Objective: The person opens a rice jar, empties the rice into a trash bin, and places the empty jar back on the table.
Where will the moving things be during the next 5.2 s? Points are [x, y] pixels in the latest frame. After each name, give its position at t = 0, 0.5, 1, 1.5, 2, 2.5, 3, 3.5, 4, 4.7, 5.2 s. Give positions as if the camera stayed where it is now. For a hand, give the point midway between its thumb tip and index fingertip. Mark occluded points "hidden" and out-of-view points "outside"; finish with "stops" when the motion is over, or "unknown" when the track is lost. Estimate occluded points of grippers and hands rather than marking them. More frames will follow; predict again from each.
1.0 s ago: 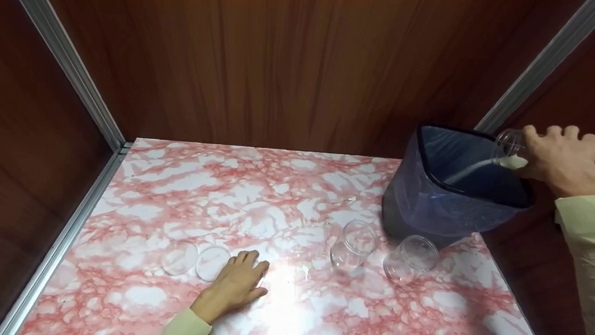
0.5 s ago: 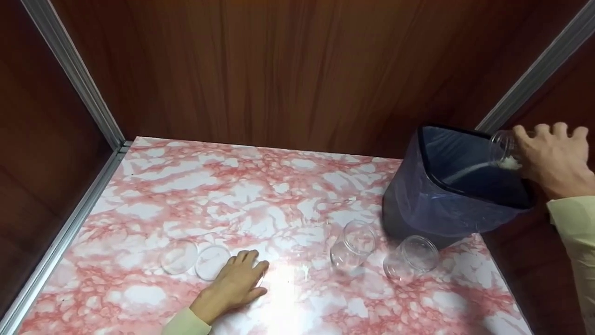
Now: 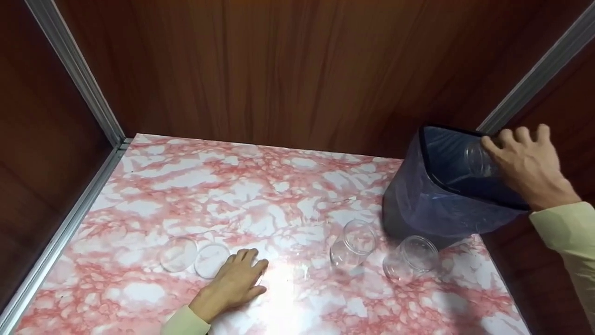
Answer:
clear plastic rice jar: [490, 157] [472, 163] [475, 163] [475, 168] [485, 169] [486, 166] [494, 163] [521, 163] [547, 197] [488, 268] [458, 270]
right hand: [497, 151] [478, 159] [482, 159] [484, 162] [491, 159] [491, 163] [503, 157] [529, 160] [551, 192] [498, 264] [466, 268]

